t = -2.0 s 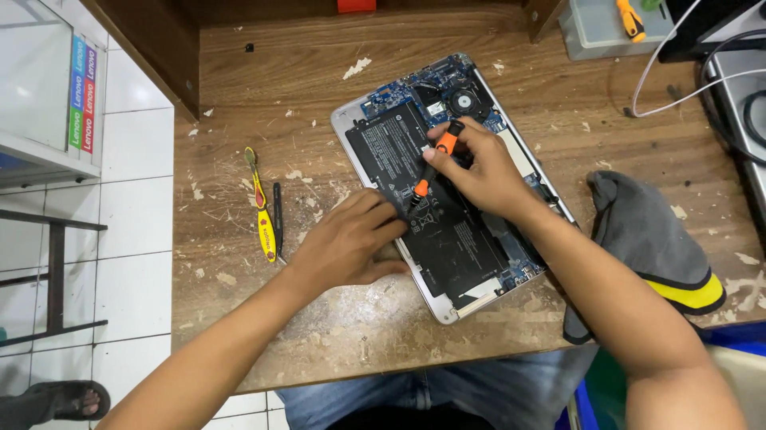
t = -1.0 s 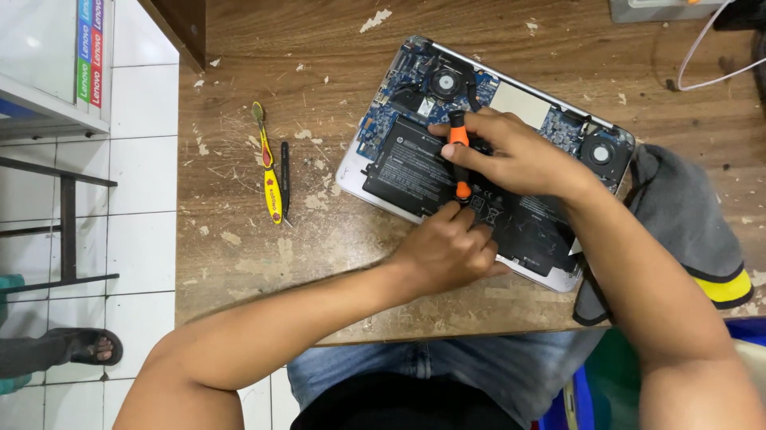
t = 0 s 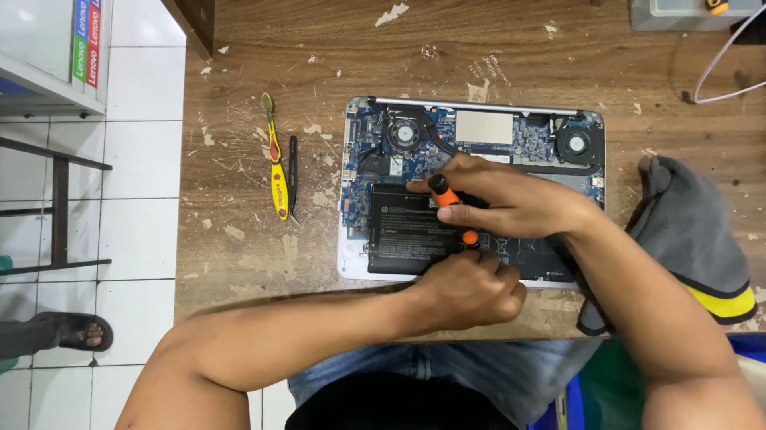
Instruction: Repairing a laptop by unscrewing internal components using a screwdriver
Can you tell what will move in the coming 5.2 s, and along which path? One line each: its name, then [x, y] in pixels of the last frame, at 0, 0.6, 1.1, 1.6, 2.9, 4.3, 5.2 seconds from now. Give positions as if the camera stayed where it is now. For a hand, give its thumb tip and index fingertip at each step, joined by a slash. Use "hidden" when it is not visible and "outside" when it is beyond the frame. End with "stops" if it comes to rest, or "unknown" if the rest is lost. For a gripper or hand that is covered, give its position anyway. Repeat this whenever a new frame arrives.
opened silver laptop: [472, 193] [442, 184] [441, 185] [446, 179] stops
orange and black screwdriver: [455, 211] [443, 182] [454, 160] [462, 148] [530, 98] [479, 134] [488, 155]
left hand: [503, 282]/[502, 291] [507, 269]/[481, 262] [496, 252]/[479, 250] [502, 246]/[481, 245] [444, 119]/[445, 139] [463, 141]/[477, 98] [487, 158]/[522, 132]
right hand: [440, 213]/[424, 206] [429, 174]/[420, 187] [440, 156]/[431, 158] [448, 140]/[443, 149] [535, 92]/[513, 95] [464, 144]/[456, 141] [444, 159]/[434, 142]

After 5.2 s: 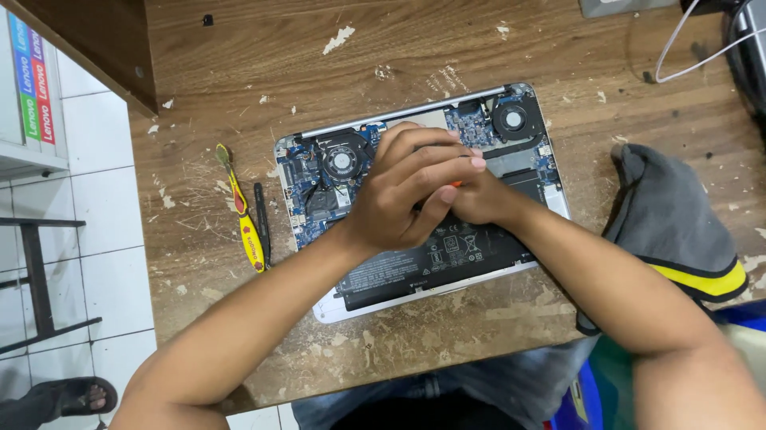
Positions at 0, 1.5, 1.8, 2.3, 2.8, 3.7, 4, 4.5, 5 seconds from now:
orange and black screwdriver: [455, 183] [442, 163] [447, 160] [437, 155] [448, 161] [453, 168] [457, 176] stops
left hand: [453, 192]/[483, 160] [453, 177]/[460, 136] [443, 174]/[464, 138] [434, 174]/[454, 128] [459, 176]/[461, 131] [450, 181]/[470, 149] [466, 190]/[471, 158] [459, 181]/[472, 147] [460, 183]/[479, 149]
right hand: [412, 189]/[399, 171] [436, 186]/[425, 179] [446, 196]/[433, 181] [438, 180]/[419, 158] [448, 183]/[436, 167] [440, 199]/[421, 195] [439, 191]/[442, 176] [452, 192]/[445, 183] [454, 187]/[451, 186]

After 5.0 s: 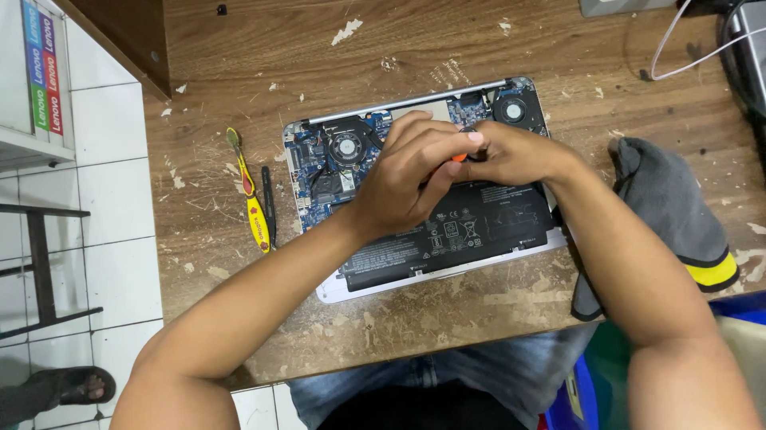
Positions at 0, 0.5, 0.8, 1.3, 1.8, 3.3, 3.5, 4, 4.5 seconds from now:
orange and black screwdriver: [460, 156] [451, 159] [459, 165] [448, 156] [448, 158] [448, 153] [448, 145] [458, 143] [458, 143]
left hand: [461, 164]/[479, 130] [462, 176]/[473, 138] [468, 174]/[474, 146] [446, 162]/[466, 132] [447, 172]/[467, 137] [447, 179]/[470, 128] [443, 173]/[463, 114] [457, 161]/[474, 111] [455, 156]/[448, 102]
right hand: [455, 175]/[452, 175] [446, 180]/[438, 176] [447, 185]/[450, 173] [444, 184]/[432, 180] [452, 175]/[439, 173] [438, 164]/[451, 150] [452, 150]/[455, 91] [450, 143]/[456, 113] [442, 153]/[436, 107]

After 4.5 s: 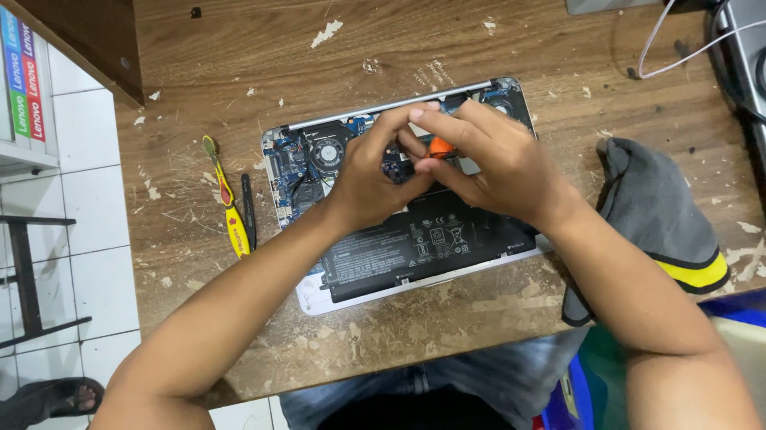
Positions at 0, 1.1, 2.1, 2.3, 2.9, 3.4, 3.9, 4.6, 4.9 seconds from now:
orange and black screwdriver: [439, 148] [443, 153] [445, 155] [434, 179] [447, 149] [439, 160] [444, 157] stops
left hand: [439, 161]/[428, 105] [432, 175]/[430, 156] [437, 170]/[430, 156] [440, 170]/[424, 164] [434, 167]/[427, 166] [432, 179]/[434, 172] [438, 170]/[416, 179] [436, 175]/[433, 178] [429, 173]/[433, 178]
right hand: [422, 159]/[414, 112] [419, 165]/[423, 126] [419, 159]/[435, 137] [413, 175]/[416, 163] [426, 152]/[434, 120] [428, 161]/[431, 151] [427, 156]/[435, 145] [425, 156]/[425, 146] [422, 155]/[424, 142]

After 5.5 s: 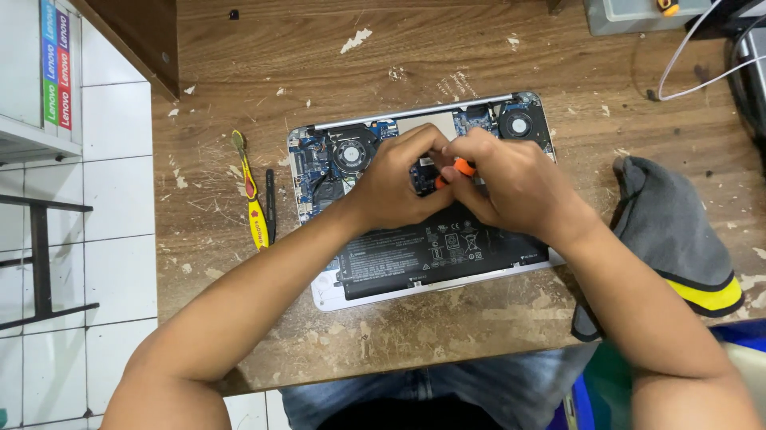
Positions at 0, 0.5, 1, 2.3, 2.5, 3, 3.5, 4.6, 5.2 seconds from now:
left hand: [463, 182]/[450, 166] [463, 178]/[441, 177] [462, 179]/[452, 175] [453, 186]/[474, 119] [456, 175]/[468, 120] [454, 185]/[474, 122] [472, 174]/[478, 130] [453, 182]/[477, 124] [462, 176]/[470, 132]
right hand: [449, 172]/[450, 154] [446, 169]/[456, 156] [453, 161]/[460, 144] [449, 169]/[458, 158] [446, 166]/[460, 148] [446, 169]/[457, 154] [438, 175]/[452, 160] [449, 178]/[456, 148] [436, 166]/[460, 116]

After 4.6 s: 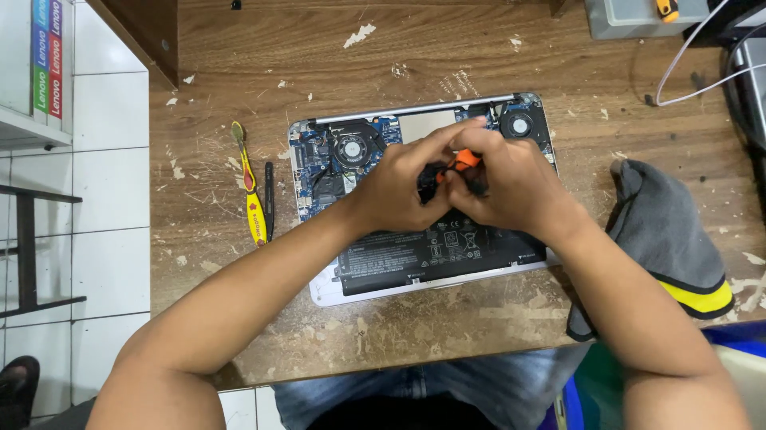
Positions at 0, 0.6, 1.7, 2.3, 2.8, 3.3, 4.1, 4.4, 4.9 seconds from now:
left hand: [456, 179]/[482, 121] [464, 174]/[474, 130] [465, 185]/[463, 176] [465, 181]/[457, 179] [465, 185]/[455, 181] [471, 182]/[456, 170] [462, 176]/[465, 164] [461, 162]/[446, 168] [465, 170]/[449, 169]
right hand: [450, 176]/[459, 146] [438, 163]/[464, 114] [462, 163]/[467, 159] [457, 161]/[466, 161] [456, 162]/[460, 162] [452, 167]/[459, 168] [460, 157]/[463, 149] [450, 156]/[461, 150] [448, 157]/[467, 145]

